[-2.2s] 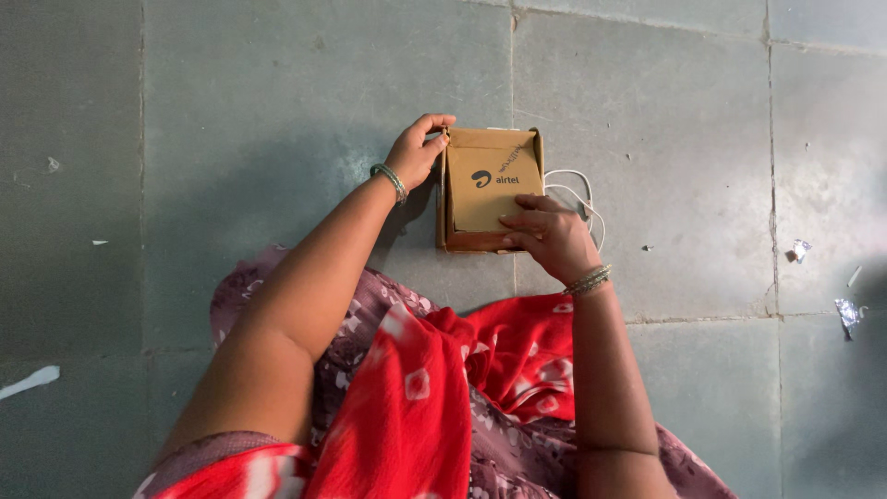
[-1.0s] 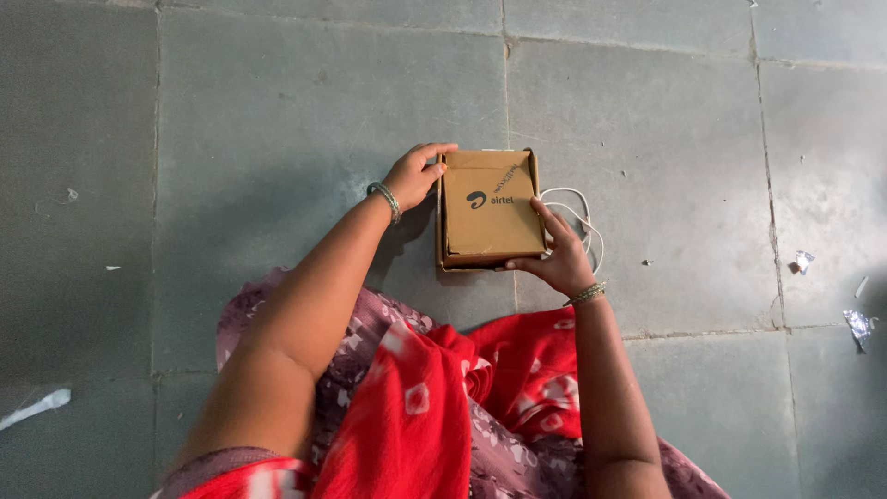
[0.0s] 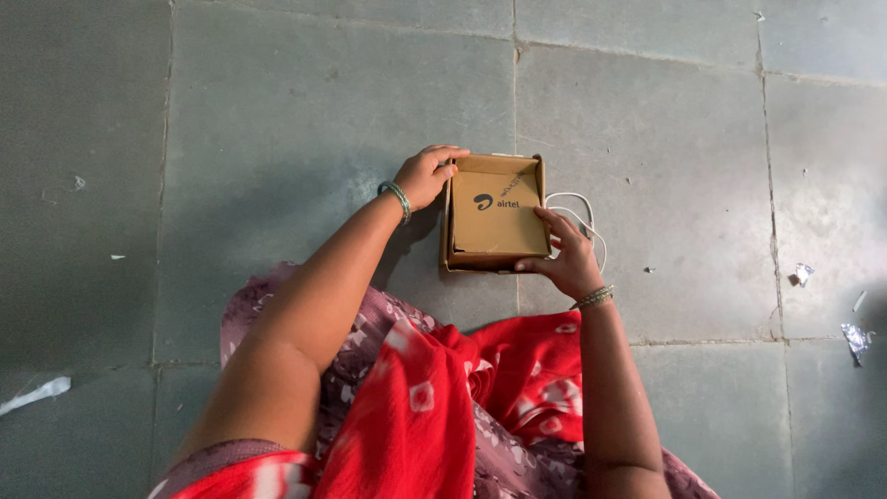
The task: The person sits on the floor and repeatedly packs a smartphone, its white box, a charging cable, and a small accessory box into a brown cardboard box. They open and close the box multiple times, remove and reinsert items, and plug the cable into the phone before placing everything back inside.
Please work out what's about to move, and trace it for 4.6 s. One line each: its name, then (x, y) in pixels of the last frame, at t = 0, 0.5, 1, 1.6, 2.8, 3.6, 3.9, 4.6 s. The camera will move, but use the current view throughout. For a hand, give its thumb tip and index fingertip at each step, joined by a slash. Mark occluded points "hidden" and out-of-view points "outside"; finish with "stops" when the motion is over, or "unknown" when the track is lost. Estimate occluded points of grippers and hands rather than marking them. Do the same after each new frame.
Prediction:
brown cardboard box: (495, 212) (495, 215) (496, 214) (505, 214) (493, 182) (498, 181) (496, 178) (490, 164)
small accessory box with cable picture: hidden hidden hidden hidden (479, 205) (482, 208) (479, 209) (502, 193)
left hand: (453, 169)/(465, 153) (454, 171)/(465, 157) (455, 173)/(454, 145) (457, 171)/(460, 139) (455, 173)/(452, 140) (451, 163)/(440, 136) (460, 183)/(452, 159) (469, 159)/(451, 155)
right hand: (516, 266)/(535, 207) (518, 267)/(535, 209) (516, 270)/(536, 210) (561, 206)/(586, 177) outside (494, 225)/(522, 213) (477, 235)/(508, 229) (537, 216)/(539, 215)

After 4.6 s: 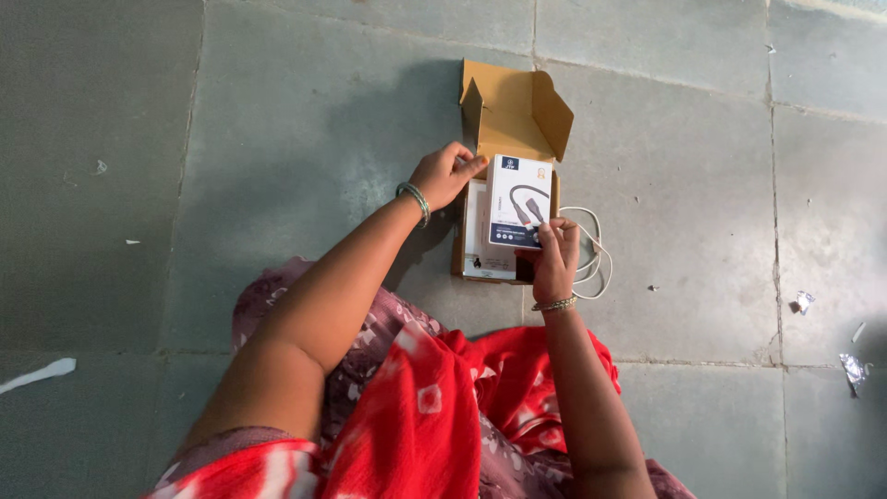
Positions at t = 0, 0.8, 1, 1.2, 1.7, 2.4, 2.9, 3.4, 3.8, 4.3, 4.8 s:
small accessory box with cable picture: (520, 202) (379, 189) (388, 197) (387, 196) (404, 199) (404, 199) (404, 199) (404, 199) hidden hidden hidden
white phone box: (482, 243) (489, 228) (488, 227) (490, 224) (494, 222) (518, 195) (394, 95) (378, 170) (386, 168) stops
smartphone: hidden hidden hidden hidden hidden hidden (476, 237) (570, 199) (535, 195) (463, 150) (456, 144)
left hand: (484, 166)/(466, 162) (390, 154)/(373, 146) (391, 164)/(383, 160) (393, 165)/(384, 162) (403, 144)/(381, 136) (481, 168)/(554, 161) (352, 42)/(393, 36) (374, 144)/(344, 108) (495, 159)/(496, 174) (396, 89)/(490, 126) (370, 94)/(486, 121)
right hand: (548, 227)/(550, 226) (500, 231)/(513, 227) (500, 236)/(509, 232) (506, 231)/(513, 229) (517, 229)/(518, 220) (578, 229)/(501, 211) (509, 238)/(494, 242) (600, 209)/(576, 199) (570, 217)/(542, 204) (561, 226)/(569, 210) (567, 268)/(576, 265)

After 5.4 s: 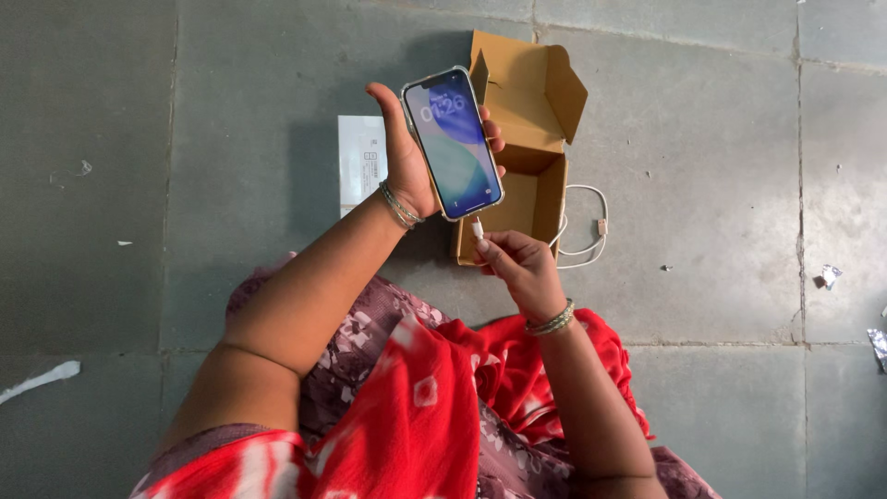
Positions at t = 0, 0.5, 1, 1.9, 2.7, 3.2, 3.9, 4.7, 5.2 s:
white phone box: (363, 162) (363, 162) (363, 162) (363, 162) (363, 162) (363, 162) (371, 174) (384, 93) (369, 89)
smartphone: (452, 143) (455, 144) (456, 145) (457, 147) (442, 146) (469, 159) (544, 158) (466, 207) (461, 223)
left hand: (363, 91)/(480, 115) (368, 87)/(483, 116) (369, 88)/(486, 118) (364, 93)/(488, 115) (352, 94)/(470, 119) (406, 98)/(497, 136) (390, 159)/(325, 103) (345, 54)/(418, 36) (286, 37)/(390, 24)
right hand: (487, 243)/(478, 241) (488, 239)/(477, 241) (489, 240)/(478, 242) (487, 242)/(477, 242) (587, 251)/(592, 245) (557, 225)/(567, 203) (559, 213)/(546, 205) (507, 243)/(490, 235) (511, 248)/(490, 240)

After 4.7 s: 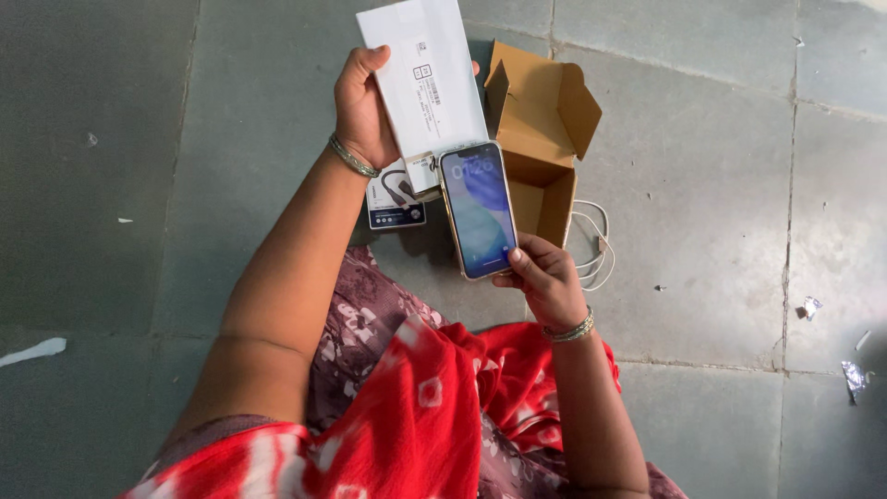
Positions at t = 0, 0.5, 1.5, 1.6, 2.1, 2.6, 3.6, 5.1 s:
white phone box: (423, 90) (406, 86) (508, 184) (506, 180) (498, 168) (500, 167) (501, 162) (548, 215)
left hand: (380, 49)/(450, 38) (321, 26)/(424, 23) (448, 108)/(538, 119) (441, 104)/(533, 114) (424, 96)/(517, 101) (428, 98)/(520, 102) (431, 101)/(525, 98) (472, 107)/(462, 107)
right hand: (516, 249)/(499, 241) (521, 255)/(499, 246) (530, 263)/(541, 203) (524, 280)/(559, 201) (524, 253)/(559, 210) (528, 248)/(557, 210) (530, 247)/(561, 209) (565, 268)/(570, 247)

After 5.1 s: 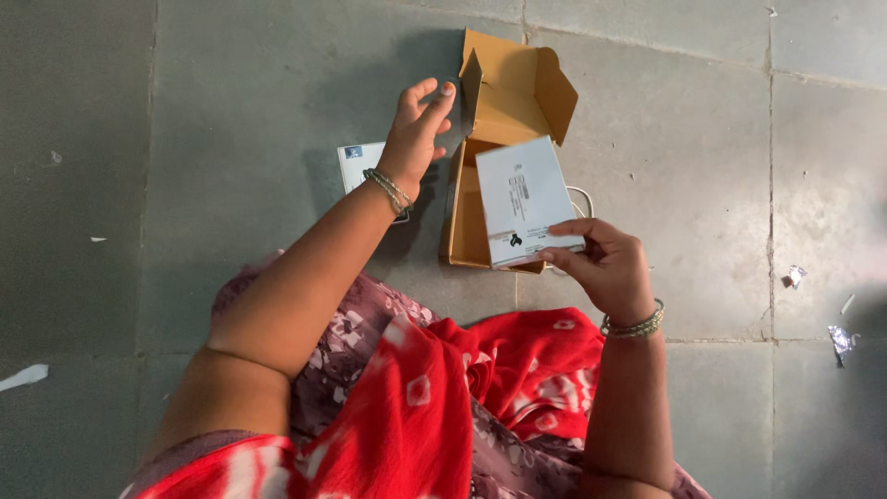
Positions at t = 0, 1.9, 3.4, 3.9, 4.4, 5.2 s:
white phone box: (529, 201) (504, 200) stops
left hand: (447, 93)/(439, 94) (309, 363)/(247, 322) (290, 345)/(295, 308) (259, 313)/(273, 282) (187, 282)/(213, 275) (431, 162)/(387, 98)
right hand: (551, 253)/(555, 232) (848, 379)/(857, 360) (789, 463)/(775, 444) (510, 274)/(499, 270) (474, 331)/(470, 315) (564, 209)/(586, 196)

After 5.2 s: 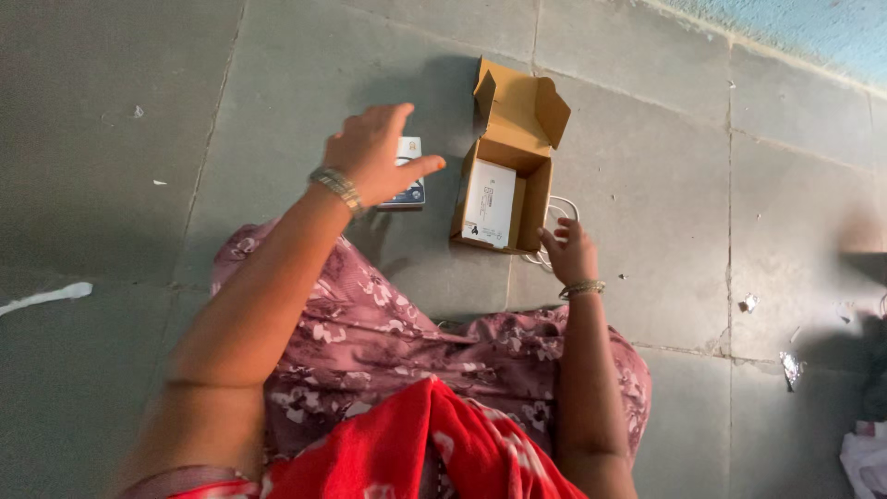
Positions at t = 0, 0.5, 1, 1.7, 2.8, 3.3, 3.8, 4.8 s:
small accessory box with cable picture: (405, 176) (405, 176) (421, 136) (496, 184) (489, 191) (499, 184) (498, 183) (483, 186)
left hand: (434, 168)/(404, 110) (435, 182)/(382, 118) (441, 146)/(367, 111) (503, 211)/(475, 136) (480, 161)/(447, 137) (476, 160)/(446, 128) (476, 160)/(446, 129) (477, 163)/(450, 141)
right hand: (540, 232)/(560, 224) (524, 216)/(535, 209) (532, 238)/(534, 230) (514, 204)/(508, 186) (507, 225)/(512, 182) (520, 215)/(534, 183) (516, 211)/(536, 176) (505, 210)/(504, 200)

